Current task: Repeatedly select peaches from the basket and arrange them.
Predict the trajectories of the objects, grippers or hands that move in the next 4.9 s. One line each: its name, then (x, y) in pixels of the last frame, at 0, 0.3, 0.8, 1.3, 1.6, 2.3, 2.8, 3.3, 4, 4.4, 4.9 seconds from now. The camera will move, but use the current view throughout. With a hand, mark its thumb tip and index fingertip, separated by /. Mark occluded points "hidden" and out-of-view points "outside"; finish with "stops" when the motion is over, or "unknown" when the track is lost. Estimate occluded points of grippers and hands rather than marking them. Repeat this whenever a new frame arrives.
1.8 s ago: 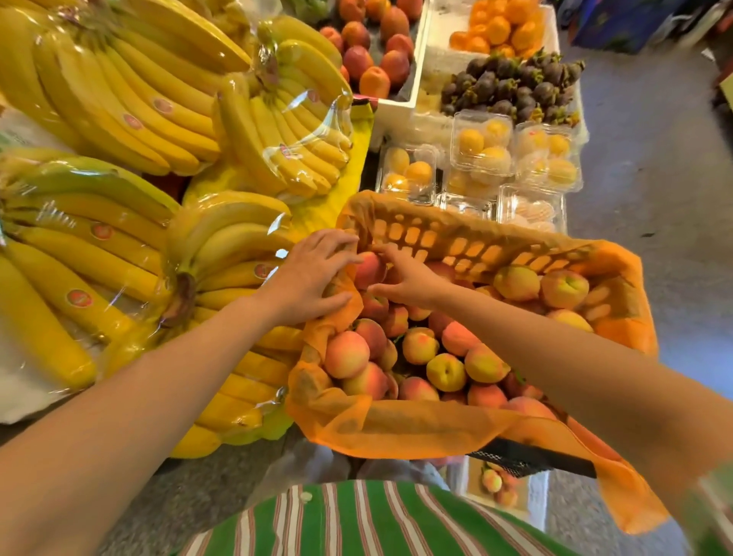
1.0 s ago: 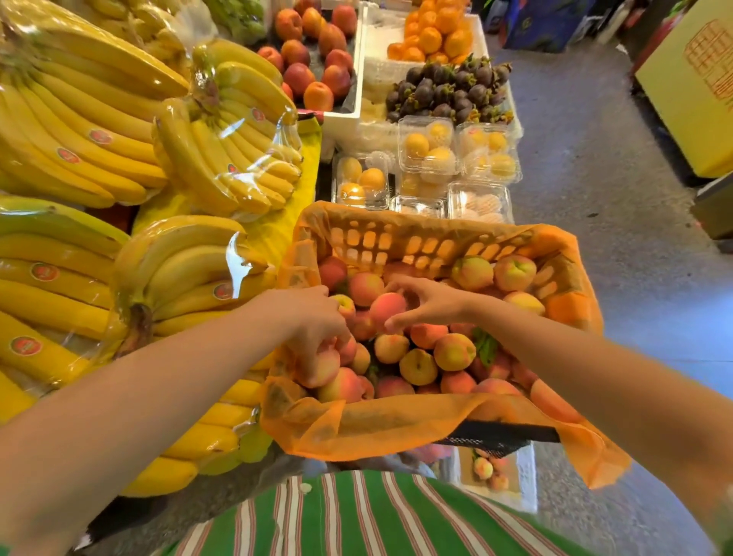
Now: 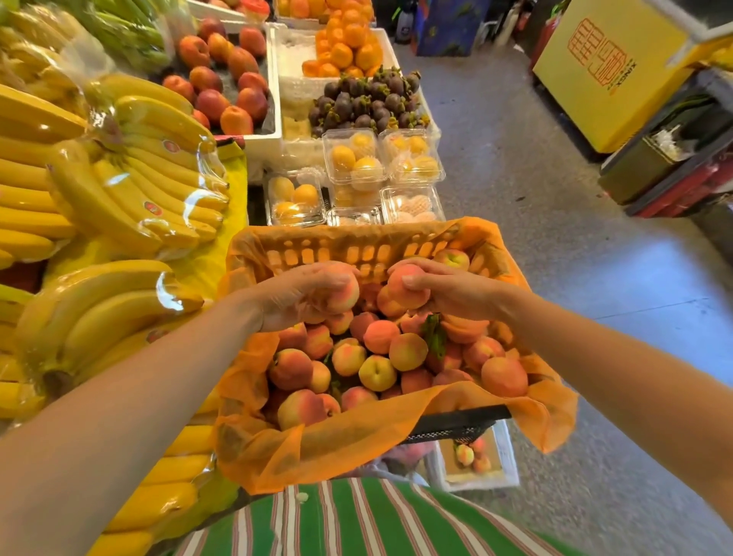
pink-red peach: (409, 285) (402, 298) (387, 308) (392, 308) stops
pink and yellow peach: (339, 291) (333, 291) (339, 298) (361, 303) (358, 312) (352, 320) (347, 325) stops
large red-orange peach: (291, 369) (291, 369) (291, 369) (291, 369) (291, 369) (291, 369) (289, 365) (345, 317) (380, 302) (403, 298) (384, 359)
dark red and yellow peach: hidden hidden hidden hidden hidden hidden hidden (310, 341) (335, 312) (353, 294) (329, 355)
left hand: (352, 284)/(361, 279) (356, 300)/(339, 280) (351, 313)/(341, 279) (364, 327)/(363, 285) (355, 329)/(365, 291) (274, 313)/(279, 296) (258, 319)/(264, 306) (301, 331)/(298, 310) (332, 313)/(344, 304) (356, 280)/(371, 282) (342, 362)/(341, 346)
right hand: (403, 284)/(388, 273) (399, 316)/(393, 279) (394, 326)/(371, 297) (400, 329)/(379, 290) (399, 324)/(380, 289) (309, 356)/(304, 330) (280, 381)/(296, 342) (343, 312)/(351, 297) (381, 295)/(369, 287) (397, 275)/(380, 289) (386, 374)/(366, 342)

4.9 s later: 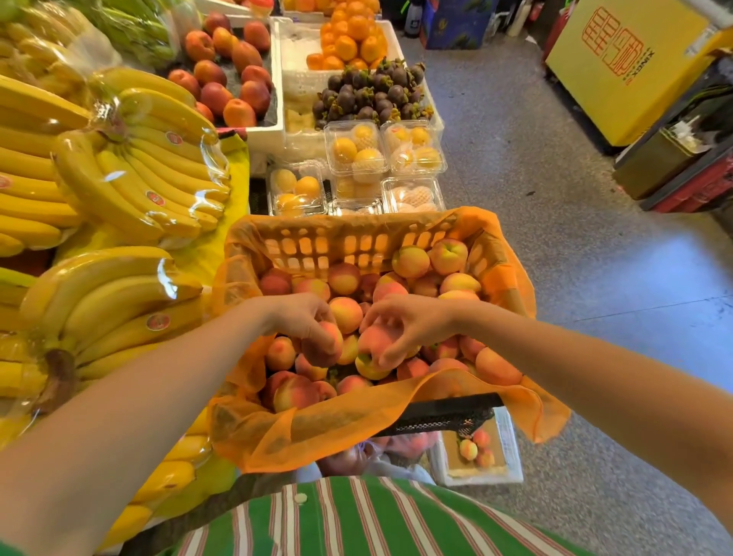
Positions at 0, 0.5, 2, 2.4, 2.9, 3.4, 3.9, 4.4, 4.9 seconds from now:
large red-orange peach: (377, 346) (366, 369) (368, 382) stops
dark red and yellow peach: (324, 342) (328, 354) (334, 367) stops
large pale yellow blushed peach: (295, 395) (295, 395) (328, 313) (369, 292) (393, 263) (410, 272) (446, 269) (424, 278) (424, 277)
orange-pink peach: (313, 291) (313, 291) (313, 291) (318, 293) (331, 278) (345, 263) (364, 274) stops
left hand: (336, 349)/(336, 334) (335, 369)/(326, 337) (302, 286)/(308, 265) (314, 306)/(324, 269) (335, 279)/(339, 264) (346, 240)/(371, 254) (376, 287)/(373, 261) (377, 283)/(379, 251) (300, 254)/(303, 252)
right hand: (378, 360)/(360, 329) (368, 388)/(352, 353) (331, 315)/(323, 296) (379, 282)/(367, 283) (394, 250)/(377, 263) (421, 261)/(397, 261) (436, 285)/(442, 250) (420, 294)/(417, 260) (332, 292)/(331, 283)

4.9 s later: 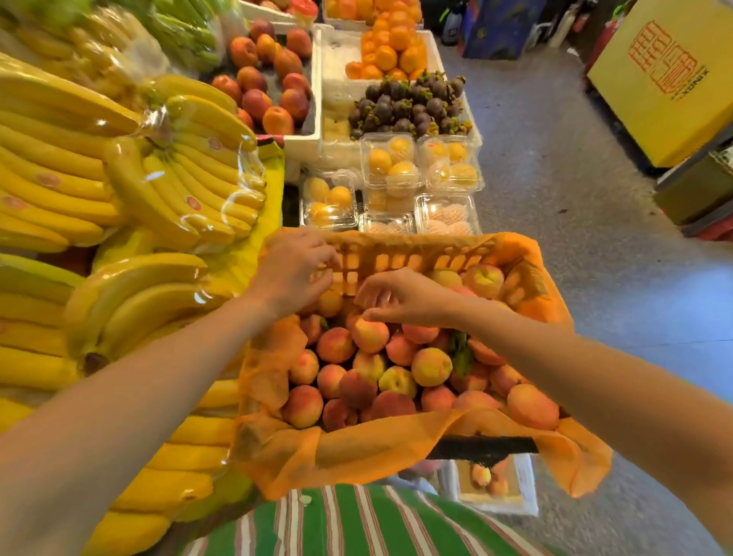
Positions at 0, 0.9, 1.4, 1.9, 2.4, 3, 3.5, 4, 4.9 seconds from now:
coral red peach: (336, 344) (332, 346) (330, 337) (333, 303) (384, 342) (441, 388) (430, 402) stops
red creased peach: (300, 296) (300, 296) (300, 296) (300, 296) (300, 296) (300, 296) (300, 296) (302, 297) (323, 290)
left hand: (332, 272)/(335, 271) (274, 304)/(294, 293) (277, 304)/(293, 295) (341, 337)/(333, 277) (318, 323)/(317, 306) (313, 317)/(314, 308) (291, 305)/(303, 279) (273, 297)/(282, 263) (336, 305)/(323, 260)
right hand: (362, 314)/(360, 303) (322, 350)/(331, 324) (325, 347)/(326, 320) (338, 278)/(332, 311) (385, 350)/(369, 328) (445, 393)/(417, 370) (378, 339)/(372, 332) (296, 304)/(313, 300) (336, 269)/(326, 319)

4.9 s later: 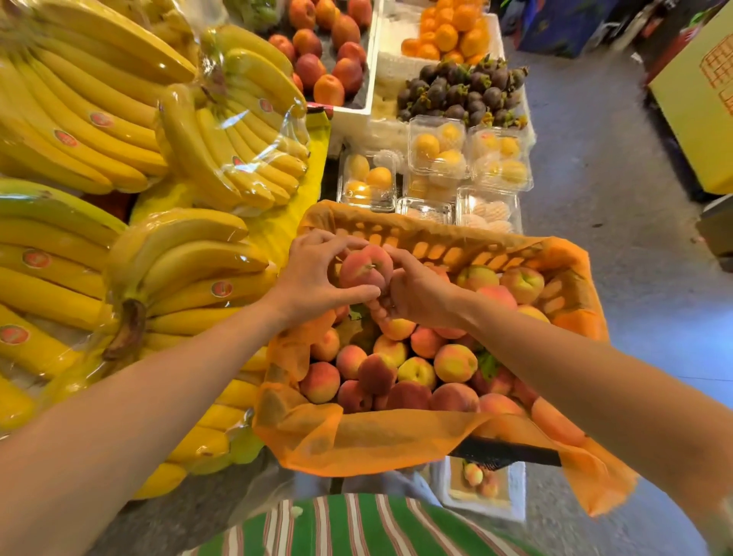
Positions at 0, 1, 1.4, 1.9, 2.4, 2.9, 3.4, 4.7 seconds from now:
red creased peach: (365, 269) (303, 251) (302, 252) (331, 249) (410, 284) (482, 318) (483, 339) (491, 375)
dusky red peach: hidden hidden (343, 302) (384, 275) (492, 314) (559, 350) (577, 375) hidden
left hand: (379, 287)/(368, 239) (320, 263)/(311, 230) (318, 264)/(310, 230) (343, 275)/(345, 223) (416, 317)/(431, 264) (484, 349)/(510, 304) (481, 362)/(511, 332) (334, 303)/(338, 293)
right hand: (380, 250)/(362, 300) (343, 328)/(330, 289) (345, 320)/(340, 285) (382, 301)/(372, 261) (472, 339)/(479, 286) (544, 357)/(533, 322) (567, 386)/(551, 340) (367, 336)/(362, 324)

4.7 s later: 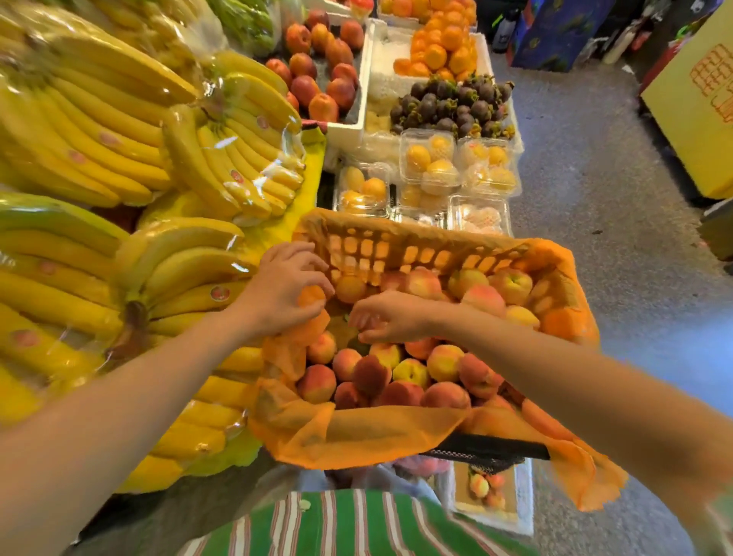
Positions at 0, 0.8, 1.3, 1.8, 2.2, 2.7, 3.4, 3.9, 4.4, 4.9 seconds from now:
dark red and yellow peach: (371, 375) (371, 375) (371, 375) (371, 375) (371, 375) (342, 362) hidden hidden (349, 360) (349, 360)
pink and green-yellow peach: (347, 365) (340, 359) (343, 331) (351, 301) (329, 289) (301, 281) (298, 277) (298, 276) (307, 255) (371, 263)
yellow and red peach: (317, 383) (317, 383) (317, 383) (317, 383) (317, 383) (317, 383) (315, 384) (316, 388) (364, 326) (421, 314)
left hand: (324, 303)/(328, 295) (308, 307)/(320, 293) (308, 304)/(319, 294) (324, 312)/(334, 277) (336, 305)/(338, 270) (314, 294)/(311, 266) (313, 290)/(310, 261) (313, 289)/(310, 261) (321, 261)/(320, 240) (371, 251)/(384, 258)
right hand: (358, 335)/(353, 325) (338, 369)/(348, 348) (336, 346)/(339, 316) (352, 306)/(350, 289) (353, 267)/(345, 305) (344, 378)/(344, 347) (319, 392)/(304, 362) (316, 400)/(304, 368) (372, 315)/(348, 318) (431, 297)/(396, 317)

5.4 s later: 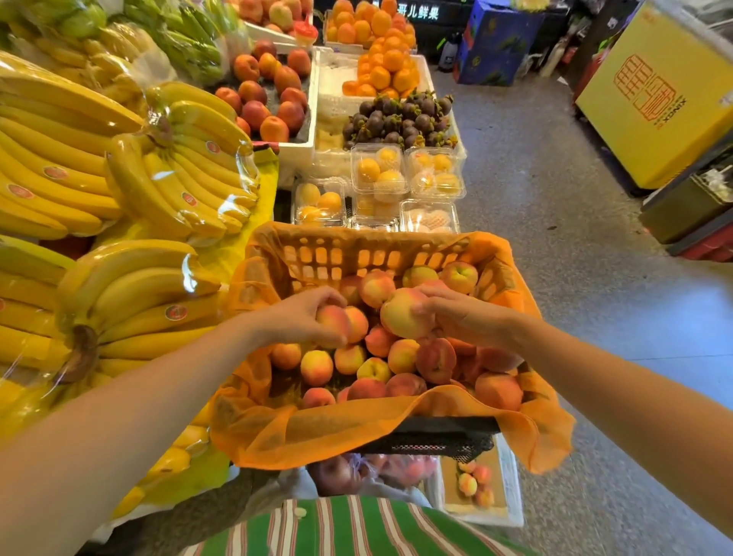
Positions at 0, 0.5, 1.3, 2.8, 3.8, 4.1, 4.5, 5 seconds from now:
pink and yellow peach: (354, 324) (354, 324) (354, 324) (354, 324) (354, 324) (354, 324) (354, 324) (341, 317)
large pale yellow blushed peach: (431, 295) (431, 295) (431, 295) (431, 295) (431, 295) (426, 297) (427, 299) (400, 292)
pink and green-yellow peach: (332, 324) (338, 377) hidden (336, 377) stops
orange and red peach: (286, 354) (286, 354) (292, 379) (281, 399) stops
small orange peach: (309, 296) (309, 296) (309, 296) (302, 307) (300, 313) hidden hidden hidden
left hand: (349, 339)/(350, 308) (338, 383)/(337, 356) (275, 302)/(284, 279) (262, 293)/(278, 281) (290, 277)/(303, 272) (363, 308)/(378, 282) (369, 307)/(398, 277) (341, 332)/(358, 288)
right hand: (410, 309)/(395, 304) (409, 320)/(403, 307) (289, 389)/(293, 352) (302, 326)/(309, 300) (331, 299)/(325, 292) (413, 305)/(414, 280) (421, 317)/(420, 279) (392, 305)/(394, 272)

